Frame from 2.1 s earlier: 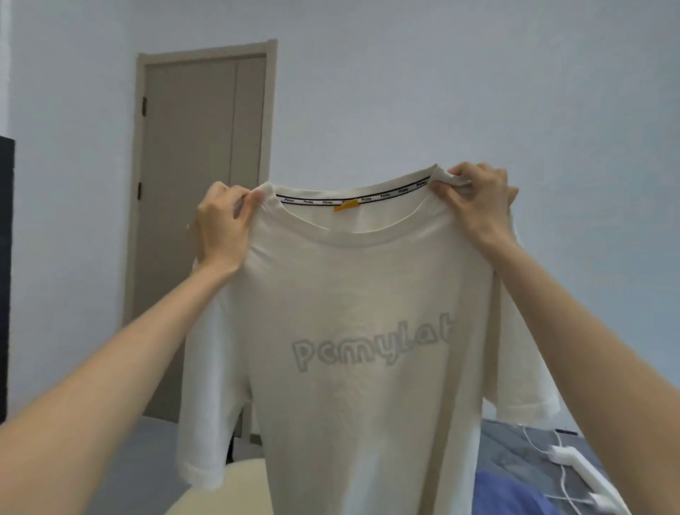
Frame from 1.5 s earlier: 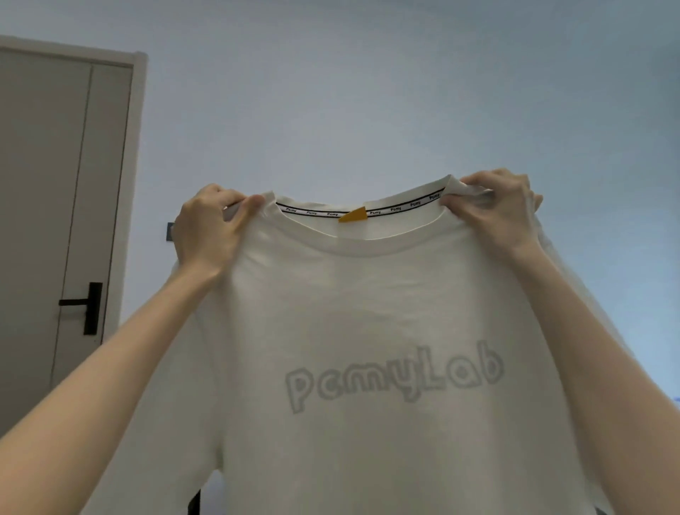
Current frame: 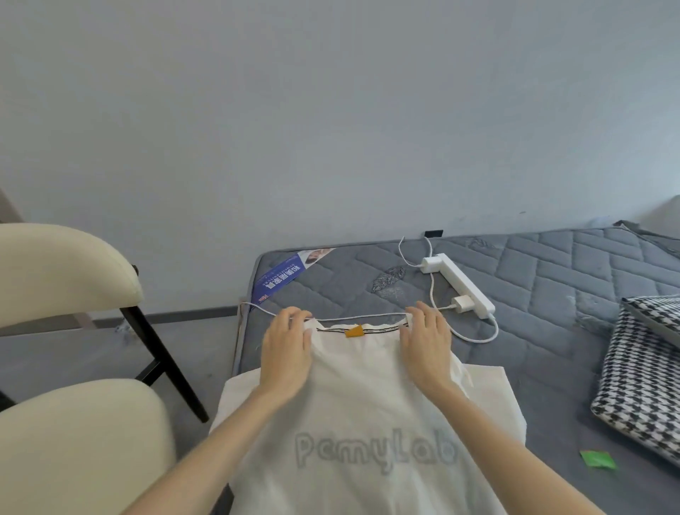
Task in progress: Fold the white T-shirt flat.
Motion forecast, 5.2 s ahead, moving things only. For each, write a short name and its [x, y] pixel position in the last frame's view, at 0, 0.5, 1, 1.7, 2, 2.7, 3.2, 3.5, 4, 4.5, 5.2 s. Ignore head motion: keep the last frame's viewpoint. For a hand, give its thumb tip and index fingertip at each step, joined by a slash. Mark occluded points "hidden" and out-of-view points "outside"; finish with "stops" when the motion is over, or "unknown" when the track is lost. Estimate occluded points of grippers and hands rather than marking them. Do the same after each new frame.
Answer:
white T-shirt: [367, 441] [376, 449] [372, 446] [370, 443] [368, 448] [370, 446] [368, 445] [373, 443] [372, 449] [374, 452] [352, 469]
left hand: [303, 326]/[306, 310] [355, 401]/[327, 367] [360, 405]/[326, 365] [357, 412]/[308, 369] [356, 412]/[310, 370] [218, 425]/[227, 436] [202, 410]/[213, 403] [213, 446]/[216, 449] [158, 409]/[167, 409] [164, 450]/[160, 461] [232, 411]/[236, 375]
right hand: [407, 323]/[411, 306] [393, 372]/[394, 348] [409, 344]/[412, 343] [321, 331]/[326, 340] [329, 326]/[324, 320] [281, 406]/[273, 380] [286, 401]/[277, 373] [287, 402]/[278, 377] [286, 405]/[278, 380] [285, 406]/[277, 385] [317, 364]/[307, 354]

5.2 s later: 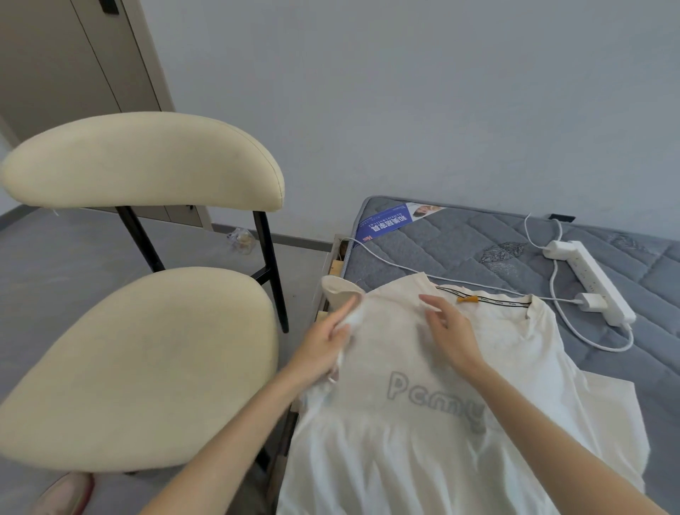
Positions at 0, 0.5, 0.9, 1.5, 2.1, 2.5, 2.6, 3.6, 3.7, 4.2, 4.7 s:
white T-shirt: [452, 414] [452, 423] [451, 420] [438, 410] [454, 437] [459, 439] [457, 434] [460, 419] [461, 419] [454, 424] [475, 428]
left hand: [346, 325]/[354, 295] [341, 407]/[348, 369] [318, 399]/[323, 387] [318, 405]/[312, 399] [388, 375]/[386, 357] [504, 397]/[521, 368] [514, 399]/[531, 370] [511, 394]/[520, 366] stops
right hand: [427, 310]/[418, 298] [404, 314]/[397, 302] [358, 306]/[367, 306] [352, 293]/[347, 289] [470, 312]/[464, 296] [650, 436]/[657, 423] [659, 456]/[667, 456] [573, 418]/[582, 419] [577, 427]/[586, 423] [585, 467]/[583, 447] outside

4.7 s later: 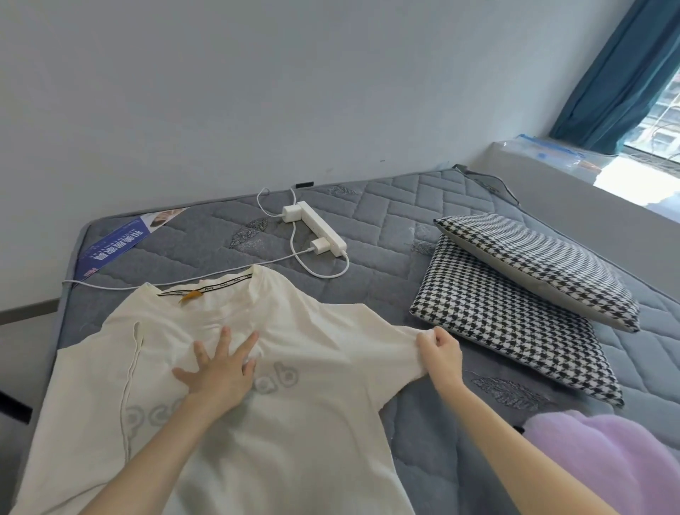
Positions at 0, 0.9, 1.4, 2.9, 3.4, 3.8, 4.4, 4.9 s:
right hand: [425, 339]/[434, 346] [373, 313]/[384, 332] [357, 366]/[369, 370] [400, 318]/[405, 298] [397, 338]/[405, 344] [392, 342]/[398, 348] [393, 343]/[404, 352] [396, 338]/[387, 338]

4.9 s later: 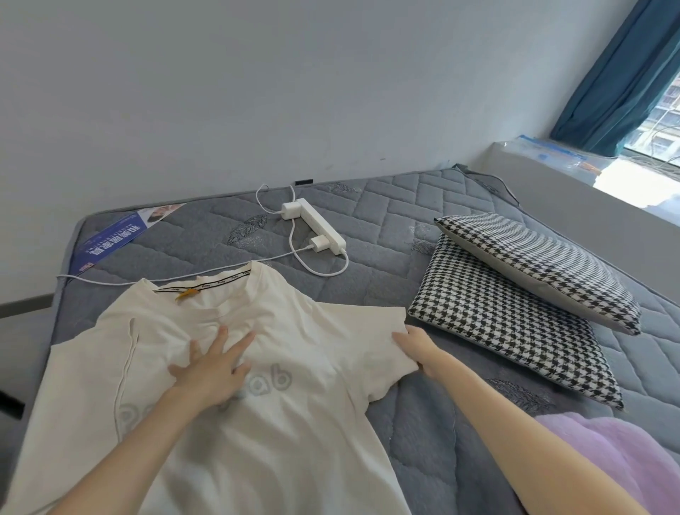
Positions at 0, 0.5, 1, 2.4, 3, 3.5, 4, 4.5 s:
white T-shirt: [212, 409] [206, 422] [197, 430] [211, 414] [210, 420] [215, 441] [210, 433] [212, 398]
left hand: [248, 358]/[252, 327] [222, 369]/[226, 332] [305, 428]/[316, 380] [270, 365]/[271, 323] [265, 361]/[266, 323] [220, 398]/[226, 355] [118, 368]/[122, 343] [135, 334]/[118, 295]
right hand: [395, 337]/[385, 338] [300, 351]/[293, 349] [345, 418]/[346, 399] [320, 322]/[319, 337] [334, 328]/[339, 310] [320, 387]/[317, 360] [293, 321]/[280, 295] [276, 328]/[280, 265]

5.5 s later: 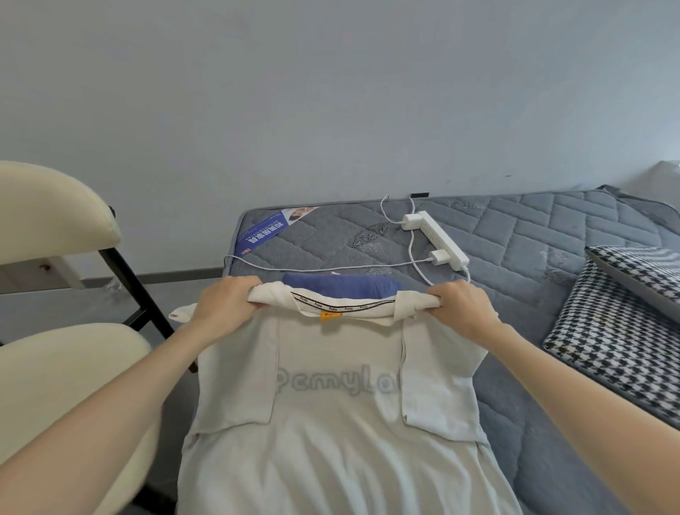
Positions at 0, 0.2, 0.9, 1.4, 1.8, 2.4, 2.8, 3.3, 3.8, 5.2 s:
white T-shirt: [338, 409] [346, 398] [374, 342] [385, 428] outside outside outside [366, 479] [358, 482] [367, 494]
left hand: [264, 296]/[258, 298] [262, 267]/[255, 271] [288, 196]/[279, 204] [295, 286]/[298, 287] [285, 443]/[313, 420] outside [260, 396]/[243, 378] [250, 351]/[245, 373] [248, 371]/[230, 346] [375, 447]/[360, 395]
right hand: [426, 304]/[429, 307] [442, 273]/[443, 282] [487, 216]/[486, 223] [518, 315]/[507, 303] [515, 432]/[514, 415] outside/[471, 501] [398, 443]/[377, 423] [333, 363]/[336, 362] [370, 354]/[368, 348] [510, 413]/[532, 448]

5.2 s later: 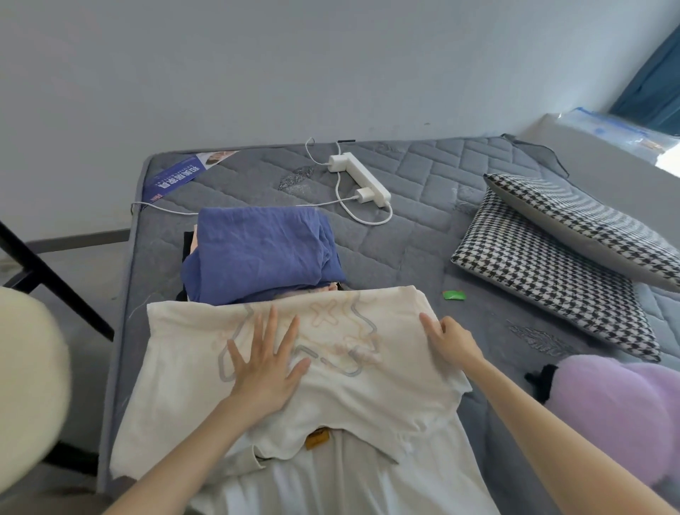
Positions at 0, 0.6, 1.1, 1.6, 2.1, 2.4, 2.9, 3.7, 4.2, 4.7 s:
white T-shirt: [303, 398] [308, 422] [314, 427] [309, 413] [309, 411] [308, 409] [343, 270] [344, 465] [333, 399] [339, 441]
left hand: [308, 357]/[291, 315] [288, 393]/[276, 348] [225, 394]/[221, 354] [208, 327]/[199, 292] [198, 332]/[206, 326] [173, 300]/[177, 297] [129, 111]/[84, 104] [198, 290]/[134, 301] [179, 269]/[201, 244] [191, 377]/[221, 356]
right hand: [422, 313]/[439, 338] [439, 363]/[446, 373] [402, 360]/[402, 332] [390, 311]/[379, 283] [391, 316]/[398, 311] [411, 291]/[420, 285] [580, 140]/[602, 125] [519, 273]/[523, 280] [474, 259]/[474, 256] [502, 362]/[493, 358]

